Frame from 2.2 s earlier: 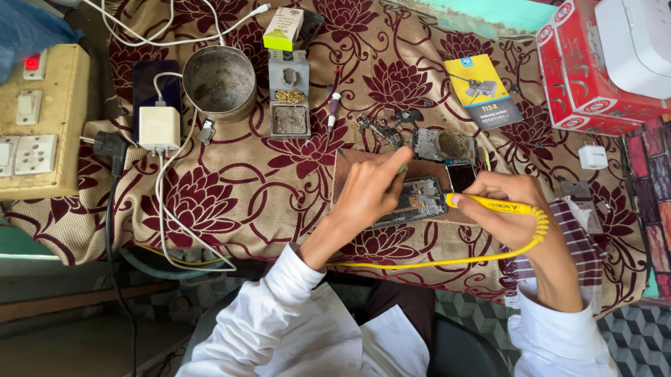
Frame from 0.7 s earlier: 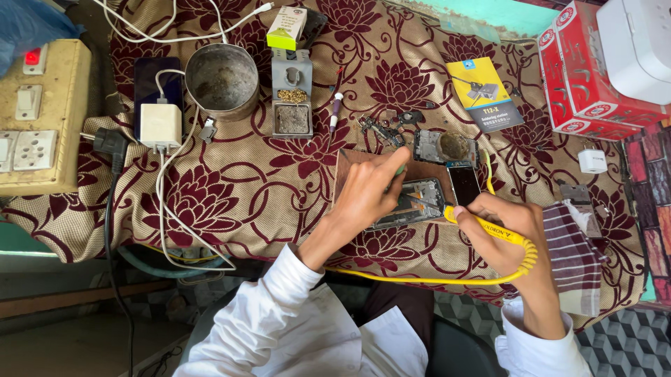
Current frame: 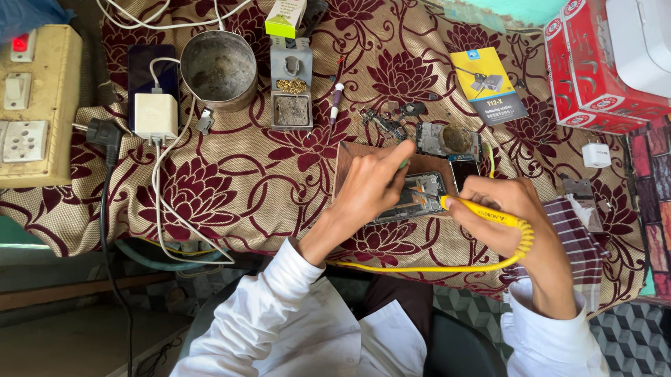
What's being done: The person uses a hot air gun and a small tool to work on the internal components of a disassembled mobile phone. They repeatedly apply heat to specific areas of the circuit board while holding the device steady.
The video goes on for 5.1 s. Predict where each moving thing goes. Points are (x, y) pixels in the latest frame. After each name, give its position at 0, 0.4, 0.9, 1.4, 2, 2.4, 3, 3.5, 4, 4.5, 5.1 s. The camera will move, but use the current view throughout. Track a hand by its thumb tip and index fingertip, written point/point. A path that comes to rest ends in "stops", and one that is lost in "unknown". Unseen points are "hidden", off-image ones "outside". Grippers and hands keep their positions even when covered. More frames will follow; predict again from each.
yellow soldering iron: (477, 210) (478, 202) (479, 206) (483, 203) (482, 204) (482, 207) (473, 195) (472, 190) (495, 217) (482, 224) (487, 221)
right hand: (452, 205)/(468, 214) (452, 198)/(472, 208) (453, 206)/(470, 210) (458, 198)/(478, 208) (460, 196)/(475, 204) (458, 200)/(472, 206) (448, 196)/(466, 203) (449, 192)/(465, 200) (473, 208)/(488, 221) (459, 213)/(477, 224) (465, 210)/(479, 219)

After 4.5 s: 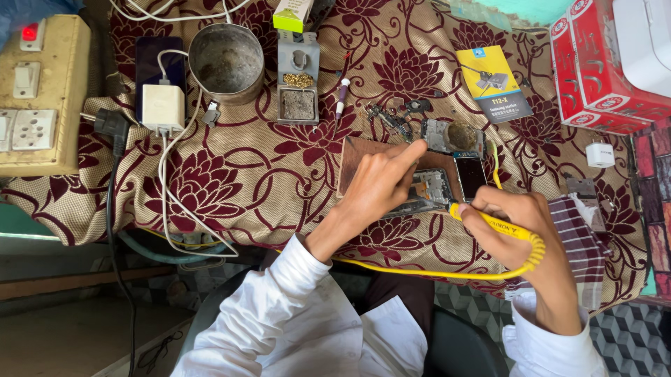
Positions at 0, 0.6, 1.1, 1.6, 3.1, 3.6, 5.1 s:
yellow soldering iron: (485, 221) (491, 218) (489, 215) (490, 214) (491, 209) (492, 202) (491, 193)
right hand: (463, 210)/(480, 221) (469, 206)/(483, 216) (465, 205)/(482, 217) (466, 205)/(482, 216) (468, 201)/(482, 213) (469, 198)/(485, 210) (466, 195)/(476, 202)

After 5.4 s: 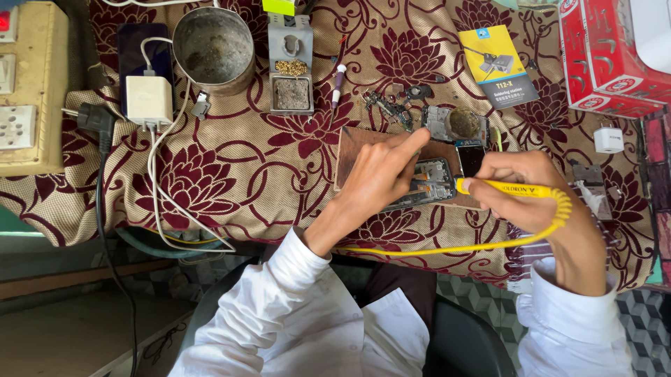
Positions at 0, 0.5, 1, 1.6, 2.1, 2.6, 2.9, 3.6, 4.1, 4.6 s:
yellow soldering iron: (496, 187) (505, 193) (509, 207) (504, 211) (496, 213) (494, 213) (490, 214) (492, 215) (491, 206) (487, 204)
right hand: (470, 189)/(481, 198) (481, 183)/(489, 201) (488, 205)/(491, 202) (485, 202)/(491, 210) (478, 205)/(484, 209) (476, 202)/(484, 208) (473, 203)/(481, 211) (473, 208)/(485, 218) (472, 195)/(482, 205) (465, 196)/(481, 210)

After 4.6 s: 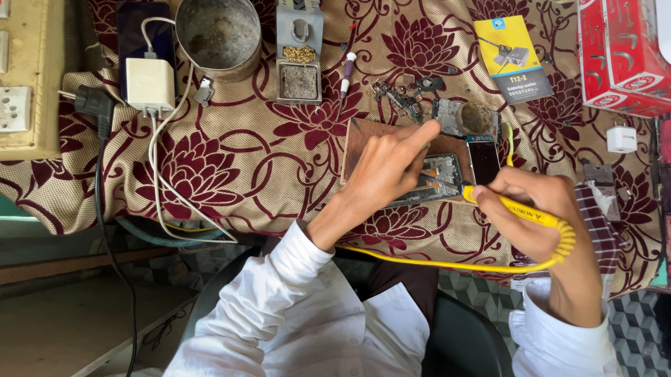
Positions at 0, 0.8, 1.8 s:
yellow soldering iron: (502, 203) (500, 194) (501, 185)
right hand: (479, 194)/(496, 209) (471, 192)/(489, 201) (475, 178)/(496, 192)

